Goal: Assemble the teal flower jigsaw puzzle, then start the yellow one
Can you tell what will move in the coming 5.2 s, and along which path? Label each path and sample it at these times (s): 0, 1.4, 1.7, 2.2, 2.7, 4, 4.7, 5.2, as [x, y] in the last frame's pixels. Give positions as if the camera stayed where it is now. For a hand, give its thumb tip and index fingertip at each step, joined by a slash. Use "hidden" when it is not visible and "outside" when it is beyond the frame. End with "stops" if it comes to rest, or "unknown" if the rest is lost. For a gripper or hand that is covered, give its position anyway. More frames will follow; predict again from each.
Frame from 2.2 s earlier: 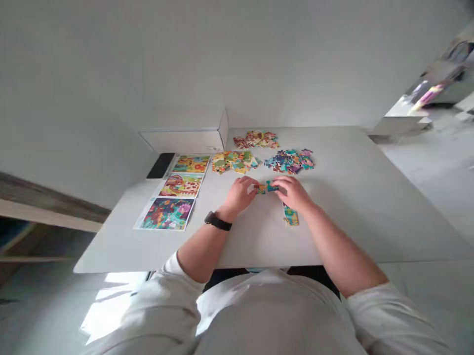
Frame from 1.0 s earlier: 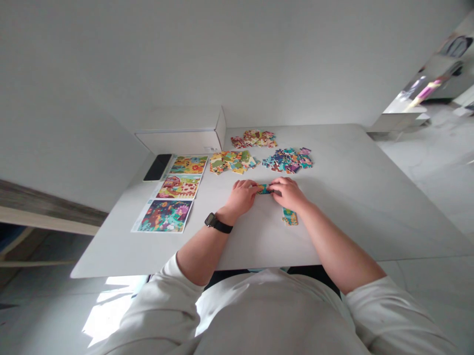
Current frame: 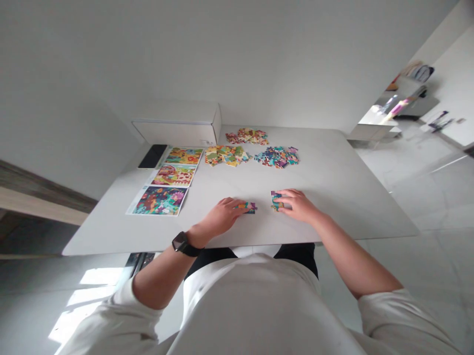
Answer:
left hand: [238, 212]/[250, 211] [241, 175]/[245, 174] [240, 175]/[244, 173] [240, 175]/[245, 173] [241, 175]/[245, 173] [241, 175]/[243, 174] [271, 173]/[276, 167] [268, 177]/[272, 178]
right hand: [279, 208]/[273, 203] [295, 179]/[290, 175] [283, 171]/[278, 167] [271, 169]/[268, 161] [275, 170]/[274, 162] [296, 164]/[295, 160] [294, 166]/[288, 163] [296, 166]/[293, 161]

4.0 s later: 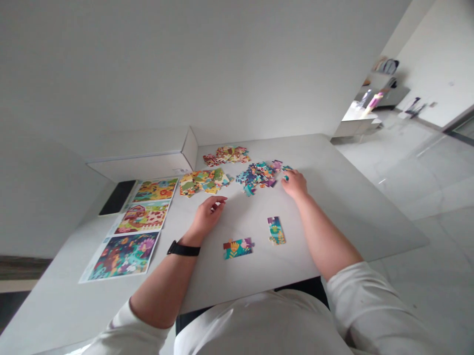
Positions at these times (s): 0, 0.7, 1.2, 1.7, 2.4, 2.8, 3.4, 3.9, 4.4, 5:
orange and blue puzzle piece: hidden [259, 183] [262, 193] stops
teal and orange puzzle piece: [287, 171] [290, 170] [291, 171] [291, 170] [293, 172] [297, 172] stops
left hand: [223, 205]/[226, 201] [259, 194]/[263, 186] [255, 200]/[260, 199] [253, 200]/[258, 192] [258, 194]/[260, 185] [258, 195]/[255, 185] [260, 193]/[263, 185] [255, 196]/[258, 189] [246, 204]/[249, 196] [239, 204]/[244, 199]
right hand: [284, 179]/[283, 173] [282, 181]/[276, 178] [284, 181]/[281, 175] [286, 176]/[285, 171] [290, 177]/[289, 172] [277, 180]/[275, 173] [281, 180]/[278, 178] [269, 185]/[265, 182] [268, 185]/[270, 180] [276, 181]/[274, 178]

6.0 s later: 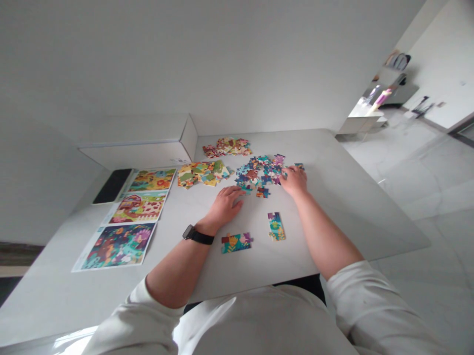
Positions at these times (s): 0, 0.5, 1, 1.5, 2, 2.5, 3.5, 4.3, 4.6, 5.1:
teal puzzle piece with white flower: hidden hidden hidden hidden [272, 171] [269, 202] [264, 216] [266, 234] stops
dark purple puzzle piece: [281, 175] [273, 181] [270, 184] [271, 183] [279, 182] stops
left hand: [240, 201]/[246, 194] [244, 201]/[246, 192] [244, 200]/[245, 192] [243, 199]/[245, 191] [244, 198]/[246, 187] [251, 216]/[252, 204] [259, 227]/[262, 219] [262, 240]/[267, 234] [255, 230]/[264, 226] [240, 247]/[249, 242]
right hand: [281, 175]/[281, 171] [266, 182]/[264, 179] [263, 186]/[261, 184] [268, 186]/[264, 180] [268, 173]/[268, 171] [270, 198]/[269, 187] [276, 199]/[274, 190] [276, 199]/[271, 193] [275, 201]/[270, 196] [268, 214]/[261, 211]

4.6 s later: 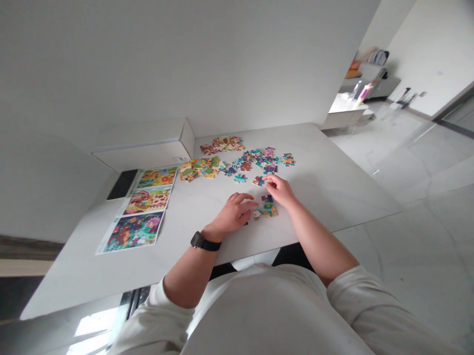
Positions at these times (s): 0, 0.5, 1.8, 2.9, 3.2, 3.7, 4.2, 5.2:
teal puzzle piece with purple flower: hidden hidden [267, 161] [247, 193] [245, 201] [247, 204] [249, 217] [246, 217]
left hand: [250, 210]/[258, 206] [238, 225]/[245, 221] [221, 187]/[226, 187] [241, 206]/[243, 195] [242, 208]/[247, 199] [244, 209]/[249, 201] [249, 223]/[252, 214] [236, 218]/[239, 209]
right hand: [266, 185]/[261, 181] [260, 196]/[254, 194] [262, 167]/[264, 163] [250, 192]/[251, 185] [247, 199]/[246, 190] [248, 202]/[246, 192] [259, 184]/[258, 183] [254, 192]/[253, 192]

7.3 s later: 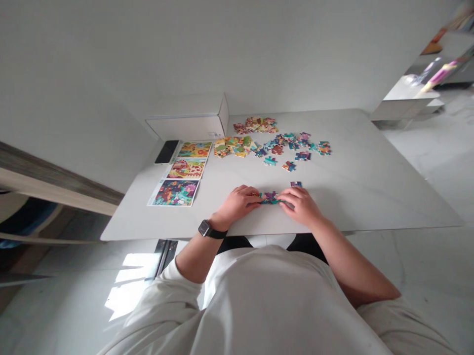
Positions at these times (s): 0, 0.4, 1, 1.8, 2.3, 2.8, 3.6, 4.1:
teal puzzle section with orange leaf and pink flower: [256, 198] [257, 199] [257, 200] [257, 199] [257, 198] [257, 199] [259, 198] [266, 195]
right hand: [280, 202]/[274, 200] [274, 209]/[266, 204] [274, 210]/[266, 205] [275, 209]/[266, 204] [275, 208]/[267, 205] [275, 209]/[268, 206] [275, 206]/[267, 204] [302, 194]/[297, 190]

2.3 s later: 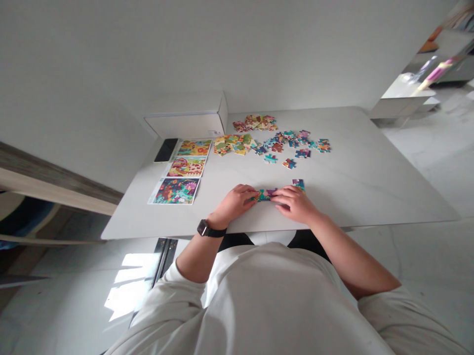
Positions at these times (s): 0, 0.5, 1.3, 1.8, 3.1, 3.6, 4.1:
left hand: [256, 201]/[262, 197] [256, 201]/[263, 197] [257, 198]/[263, 197] [262, 197]/[266, 197] [259, 170]/[267, 166] [263, 173]/[269, 168] [264, 173]/[269, 168]
right hand: [276, 205]/[269, 202] [277, 206]/[269, 203] [276, 204]/[268, 201] [302, 192]/[297, 188] [293, 164]/[290, 159] [288, 171]/[283, 164] [288, 168]/[286, 158]

